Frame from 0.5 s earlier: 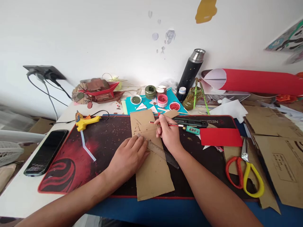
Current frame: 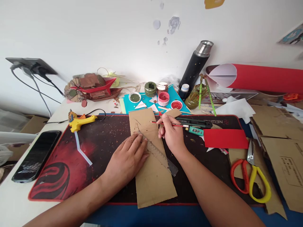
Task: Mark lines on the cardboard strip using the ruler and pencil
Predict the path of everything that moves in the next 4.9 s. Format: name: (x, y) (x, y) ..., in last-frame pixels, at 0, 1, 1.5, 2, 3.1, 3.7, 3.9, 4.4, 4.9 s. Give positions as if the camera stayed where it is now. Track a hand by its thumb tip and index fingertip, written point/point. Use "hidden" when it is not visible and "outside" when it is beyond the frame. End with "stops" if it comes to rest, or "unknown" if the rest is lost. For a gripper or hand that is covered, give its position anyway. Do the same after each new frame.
right hand: (163, 111)/(158, 124) (161, 111)/(157, 124) (160, 112)/(156, 125) (160, 112)/(155, 125) (158, 113)/(154, 125) (157, 114)/(154, 126) (158, 114)/(154, 126) (160, 112)/(156, 124) (163, 110)/(159, 123)

